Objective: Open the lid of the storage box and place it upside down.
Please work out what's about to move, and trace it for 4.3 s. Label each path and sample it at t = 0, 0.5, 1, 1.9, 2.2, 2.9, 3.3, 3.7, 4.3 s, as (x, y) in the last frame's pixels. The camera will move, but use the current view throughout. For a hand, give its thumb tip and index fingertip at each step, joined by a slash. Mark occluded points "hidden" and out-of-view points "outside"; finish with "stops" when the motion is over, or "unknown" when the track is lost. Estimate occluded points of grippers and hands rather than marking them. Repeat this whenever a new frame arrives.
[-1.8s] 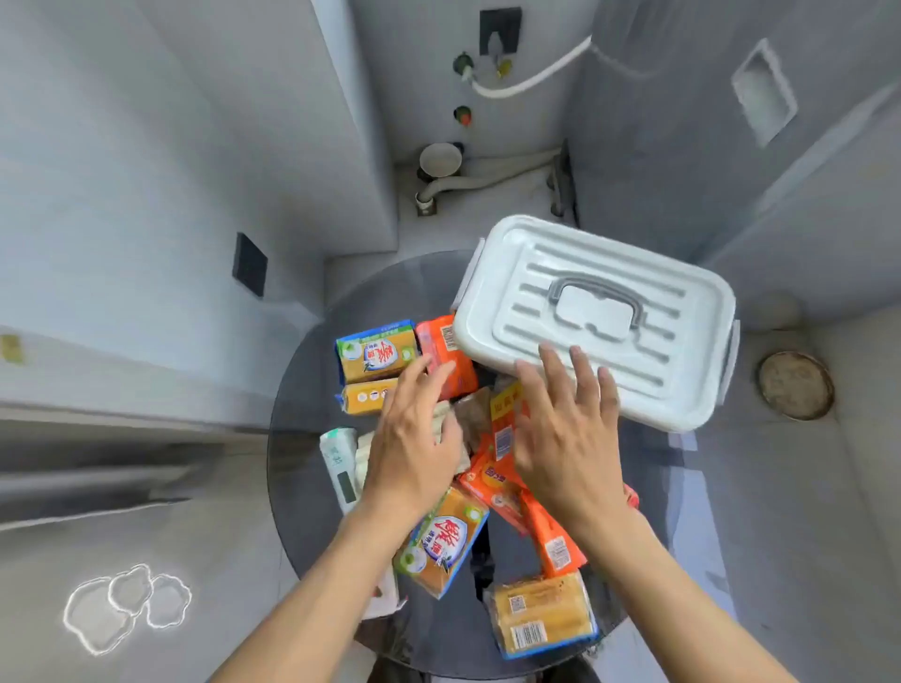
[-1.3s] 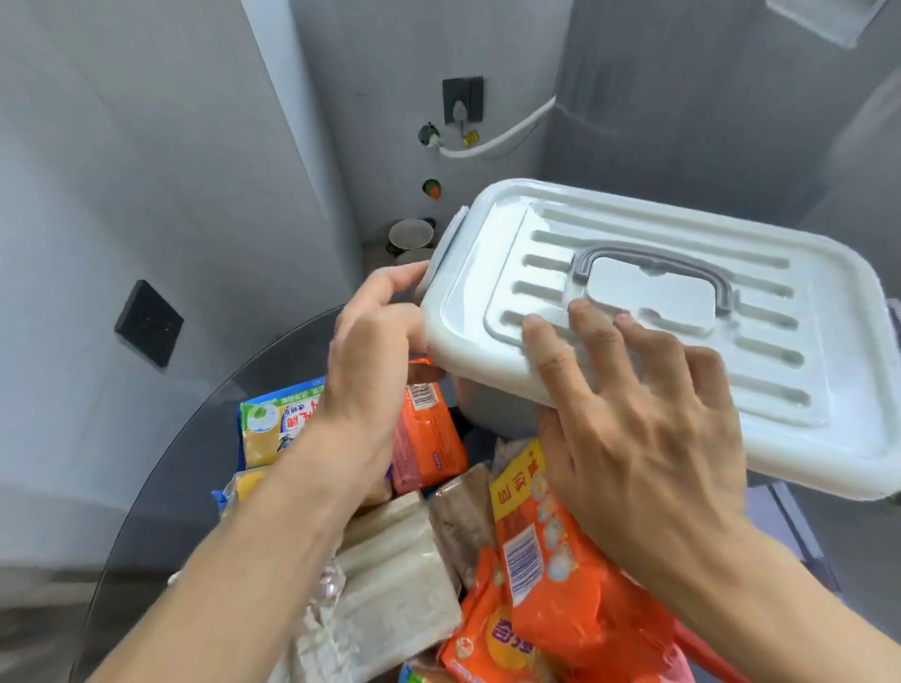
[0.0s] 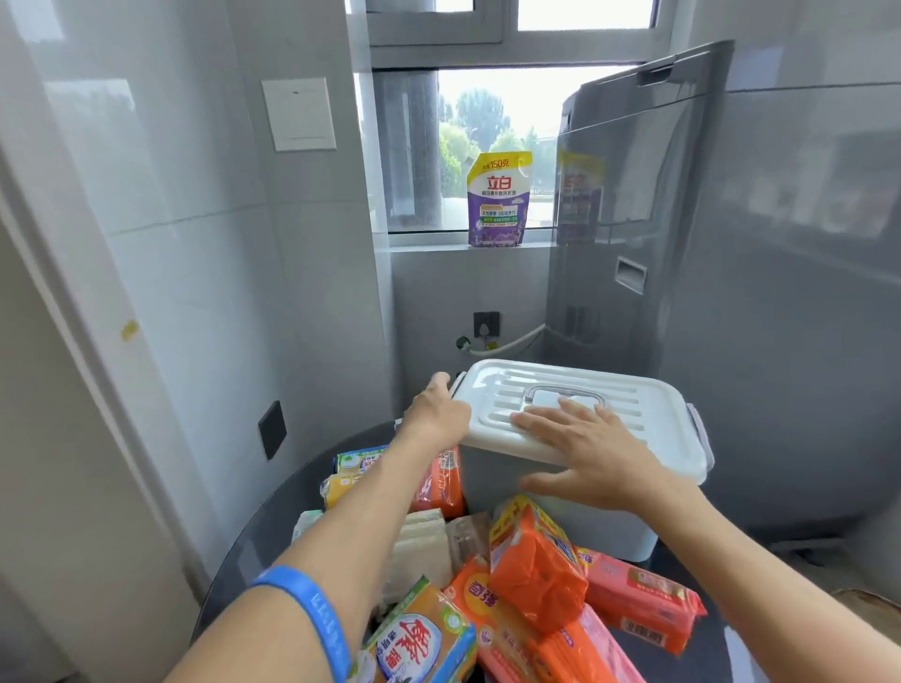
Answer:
white storage box lid with grey handle: (580, 414) (580, 414) (580, 414) (580, 414) (580, 414) (564, 412) (566, 411) (584, 375) (664, 356)
light blue storage box: (563, 507) (563, 507) (563, 507) (563, 507) (563, 507) (563, 507) (563, 507) (563, 507) (565, 455)
left hand: (454, 409)/(453, 389) (438, 390)/(433, 409) (564, 394)/(565, 411) (575, 413)/(571, 394) (577, 420)/(570, 406) (591, 480)/(577, 432) (591, 473)/(582, 428) (579, 441)/(550, 402) (553, 509)/(547, 499)
right hand: (521, 475)/(510, 412) (520, 469)/(508, 412) (576, 438)/(559, 447) (704, 469)/(697, 490) (655, 430)/(655, 410) (601, 475)/(610, 449) (601, 462)/(615, 438) (631, 433)/(644, 418) (691, 423)/(703, 417)

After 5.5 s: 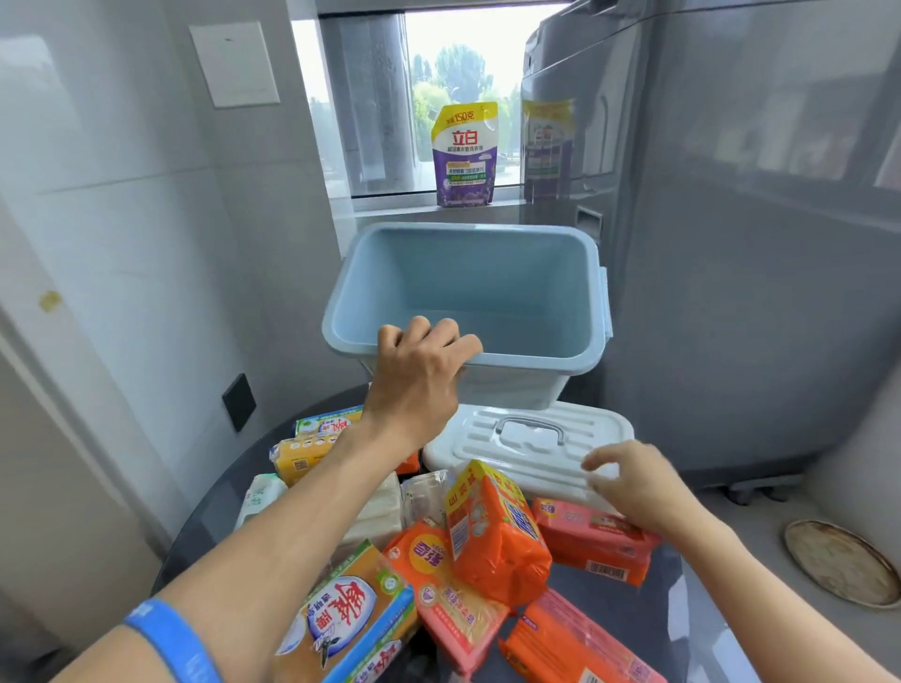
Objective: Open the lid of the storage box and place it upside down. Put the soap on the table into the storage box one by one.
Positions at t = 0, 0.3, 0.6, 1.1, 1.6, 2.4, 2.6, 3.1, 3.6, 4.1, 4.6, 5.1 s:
white storage box lid with grey handle: (529, 441) (543, 481) stops
light blue storage box: (472, 317) (532, 376) (540, 393) (549, 393) (544, 387) (544, 387) (544, 387) (544, 387) (544, 387) (544, 387) (543, 383) (543, 393)
orange and pink soap bar: (445, 589) (445, 589) (445, 589) (445, 589) (445, 589) (439, 538) (406, 406) (505, 299) (480, 389) (465, 390) (457, 374) (457, 374)
orange and pink soap bar: (591, 542) (591, 542) (591, 542) (591, 542) (591, 542) (618, 527) (622, 469) (604, 323) (551, 380) (548, 393) (486, 385) (478, 378)
left hand: (443, 366)/(463, 360) (515, 383)/(525, 380) (526, 401)/(534, 394) (510, 404)/(504, 357) (454, 585)/(466, 520) (410, 564)/(436, 483) (408, 447)/(403, 395) (527, 290)/(503, 310) (492, 388)/(469, 398) (453, 352)/(464, 342) (419, 373)/(433, 344) (421, 369)/(425, 365)
right hand: (603, 470)/(587, 460) (682, 396)/(669, 351) (625, 430)/(604, 406) (634, 419)/(614, 404) (567, 480)/(550, 458) (613, 519)/(625, 514) (618, 450)/(604, 444) (577, 307)/(580, 317) (535, 358)/(534, 383) (538, 383)/(537, 398) (492, 389)/(485, 401) (496, 389)/(501, 399)

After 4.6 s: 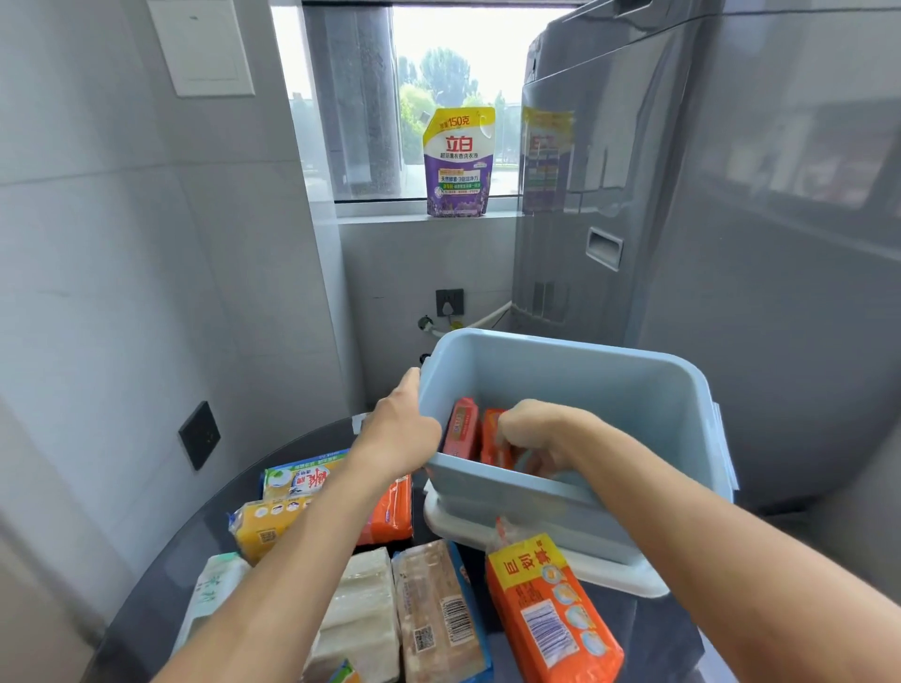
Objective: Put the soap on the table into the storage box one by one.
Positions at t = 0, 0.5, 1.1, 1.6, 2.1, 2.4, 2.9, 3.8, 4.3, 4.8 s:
light blue storage box: (566, 444) (562, 451) (552, 459) stops
large yellow soap in blue-edged wrapper: outside outside outside outside outside (527, 348) (529, 436) (513, 444) stops
orange soap bar with barcode: outside outside outside outside outside (695, 474) (604, 440) (548, 453) (535, 443) (535, 443)
left hand: (417, 426)/(434, 389) (419, 419)/(423, 413) (391, 628)/(381, 621) outside outside/(450, 613) (559, 350)/(541, 376) (542, 428)/(516, 440) (485, 437)/(474, 458) (485, 418)/(490, 434) (306, 531)/(320, 509)
right hand: (502, 443)/(492, 456) (507, 445)/(513, 457) (502, 618)/(501, 597) outside outside (666, 424)/(646, 415) (599, 409)/(603, 408) (553, 483)/(556, 477) (551, 451)/(553, 448) (383, 549)/(349, 525)

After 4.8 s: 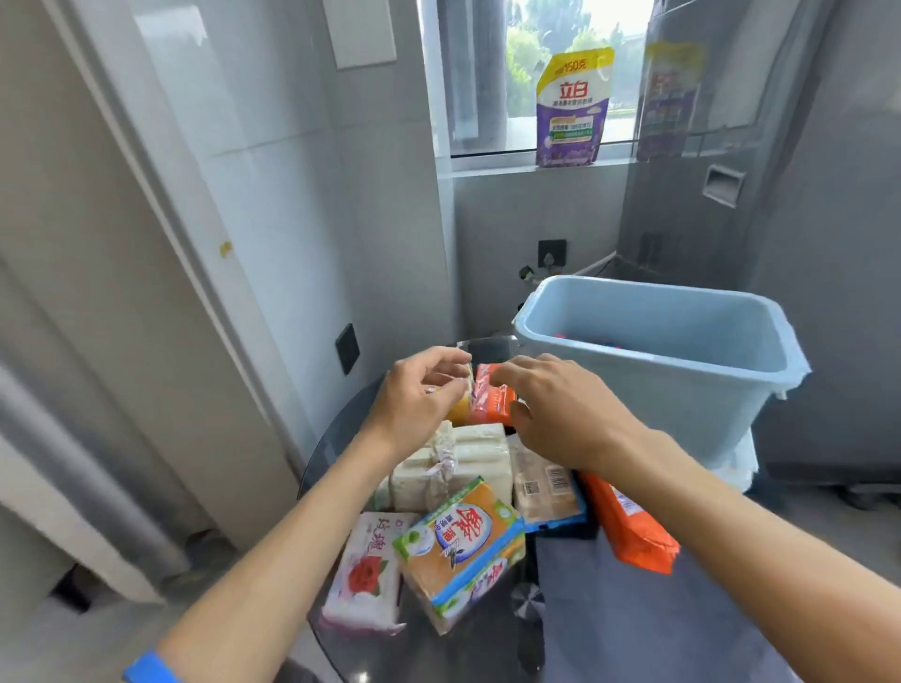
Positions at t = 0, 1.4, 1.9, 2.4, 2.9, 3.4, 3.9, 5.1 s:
small yellow soap bar: (459, 404) (445, 408) (382, 343) (450, 318) (642, 296) (670, 341) (657, 364) hidden
small orange soap bar: (491, 396) (479, 398) (476, 388) (533, 313) (721, 319) (713, 337) (695, 355) hidden
left hand: (456, 387)/(466, 373) (421, 422)/(427, 390) (392, 345)/(369, 342) (431, 294)/(472, 292) (640, 260)/(656, 287) (690, 337)/(696, 345) (652, 347)/(653, 350) (534, 386)/(559, 353)
right hand: (512, 400)/(485, 386) (478, 386)/(483, 383) (459, 385)/(491, 368) (551, 278)/(514, 297) (707, 284)/(705, 304) (680, 331)/(676, 338) (668, 361)/(679, 370) (558, 344)/(532, 333)

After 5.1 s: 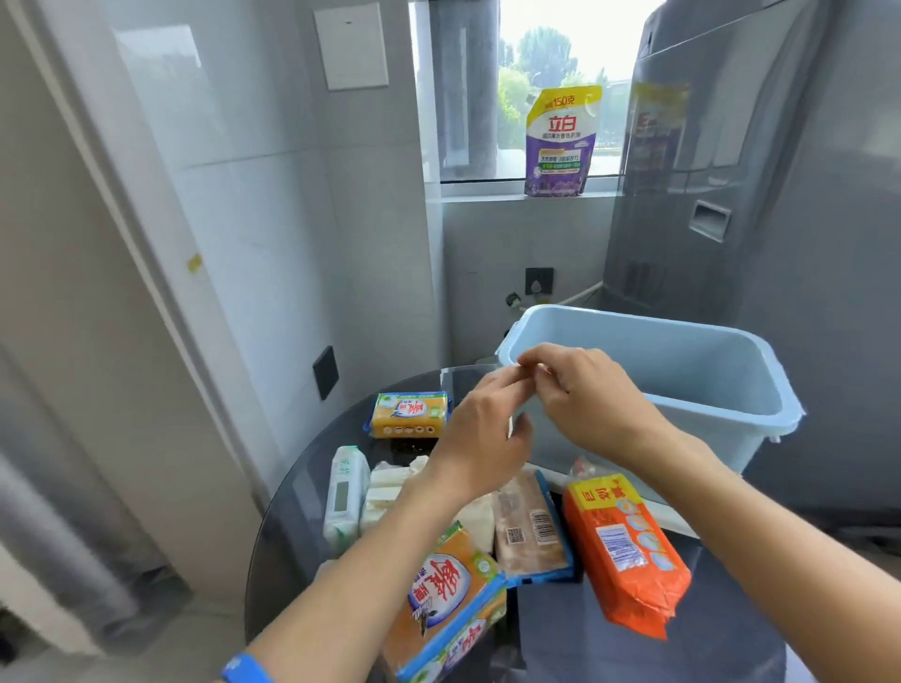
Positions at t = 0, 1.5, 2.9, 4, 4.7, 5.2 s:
light blue storage box: (650, 394) (650, 394) (637, 406) (629, 414) stops
yellow soap with green and blue label: (410, 414) (588, 314) (710, 418) (699, 414) hidden hidden
tan soap in blue-edged wrapper: (529, 525) (529, 525) (529, 525) (517, 555) (595, 356) (536, 359)
left hand: (519, 419)/(546, 384) (630, 287)/(595, 324) (616, 420)/(627, 422) (503, 397)/(550, 382) (496, 371)/(524, 365) (495, 379)/(525, 377)
right hand: (545, 375)/(518, 362) (582, 322)/(597, 326) (729, 418)/(741, 429) (490, 517)/(518, 490) (561, 314)/(589, 326) (524, 370)/(540, 344)

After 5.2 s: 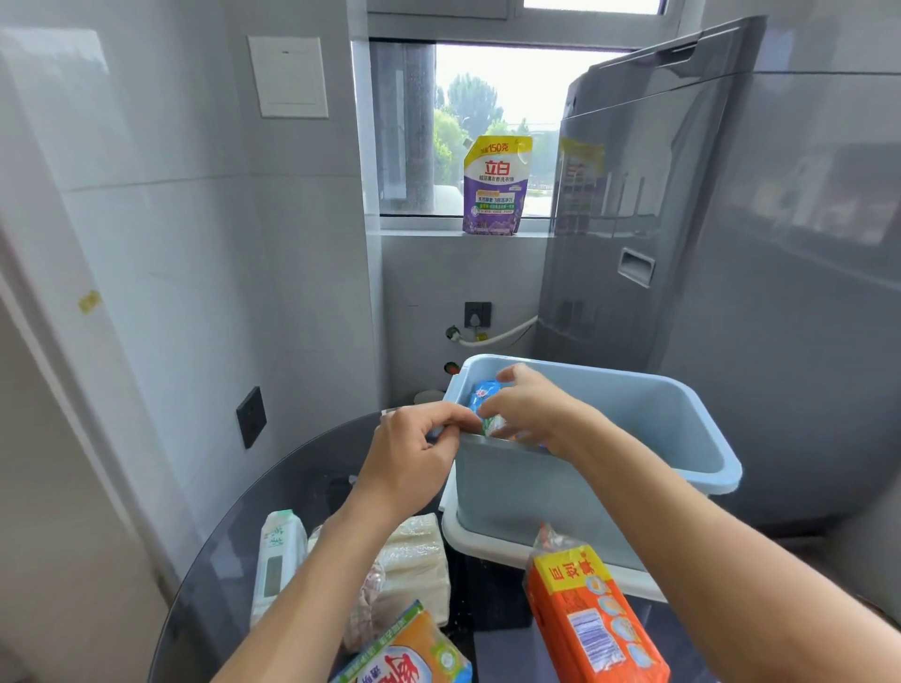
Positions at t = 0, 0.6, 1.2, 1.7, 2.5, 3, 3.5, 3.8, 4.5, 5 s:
white soap bundle in clear plastic: (398, 575) (398, 575) (398, 575) (373, 513) (565, 398) (538, 391) (517, 409) (511, 420) (514, 431) (520, 430)
left hand: (450, 429)/(482, 427) (452, 430)/(484, 432) (421, 549)/(417, 490) (405, 496)/(401, 445) (508, 338)/(515, 400) (464, 409)/(480, 390) (462, 410)/(486, 403) (457, 417)/(479, 421) (456, 422)/(482, 400) (458, 430)/(480, 399)
right hand: (478, 417)/(492, 387) (510, 428)/(496, 435) (551, 522)/(528, 517) (519, 511)/(505, 506) (561, 350)/(551, 357) (543, 371)/(543, 379) (506, 396)/(524, 380) (492, 403)/(508, 387) (484, 405)/(490, 416) (494, 386)/(487, 402)

